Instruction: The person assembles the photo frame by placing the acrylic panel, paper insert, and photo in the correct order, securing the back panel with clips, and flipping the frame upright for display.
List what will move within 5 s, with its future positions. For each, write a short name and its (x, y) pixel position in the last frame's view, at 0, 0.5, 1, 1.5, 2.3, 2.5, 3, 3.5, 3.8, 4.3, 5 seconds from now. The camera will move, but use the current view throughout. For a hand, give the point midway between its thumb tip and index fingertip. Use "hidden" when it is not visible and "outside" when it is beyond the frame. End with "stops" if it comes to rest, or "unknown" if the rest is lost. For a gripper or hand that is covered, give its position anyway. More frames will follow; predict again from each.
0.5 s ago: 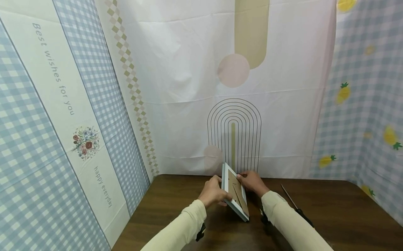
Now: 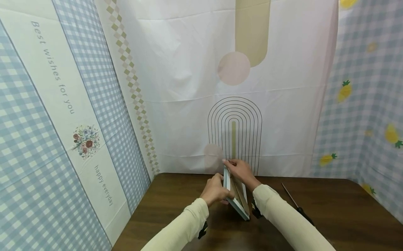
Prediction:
left hand: (230, 189) (232, 189) (235, 186) (240, 186) (243, 187) (243, 187) (246, 194) (250, 195) (250, 197) (252, 199) (254, 204)
right hand: (228, 160) (229, 162) (232, 162) (234, 161) (238, 160) (238, 160) (237, 162) (239, 162) (241, 163) (243, 165) (246, 168)

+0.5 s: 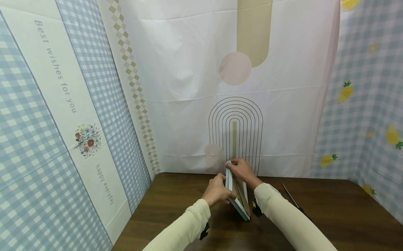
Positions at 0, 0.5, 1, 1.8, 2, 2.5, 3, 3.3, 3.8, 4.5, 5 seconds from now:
left hand: (232, 189) (236, 186) (240, 186) (244, 187) (244, 187) (246, 194) (250, 195) (251, 197) (253, 199) (255, 204) (255, 207)
right hand: (229, 162) (232, 162) (235, 161) (238, 160) (238, 161) (238, 162) (240, 162) (241, 163) (243, 165) (246, 168) (248, 169)

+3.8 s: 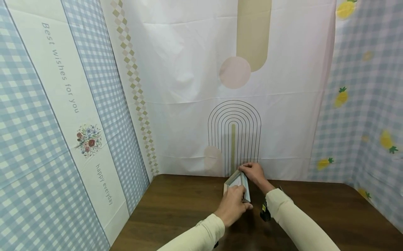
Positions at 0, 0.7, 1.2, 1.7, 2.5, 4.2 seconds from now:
rectangular photo frame: (237, 192) (237, 193) (238, 194) (237, 195) (238, 199) (237, 202)
left hand: (250, 201) (252, 206) (253, 208) (254, 212) (259, 214) (259, 222)
right hand: (241, 167) (244, 170) (246, 171) (246, 174) (249, 181) (250, 187)

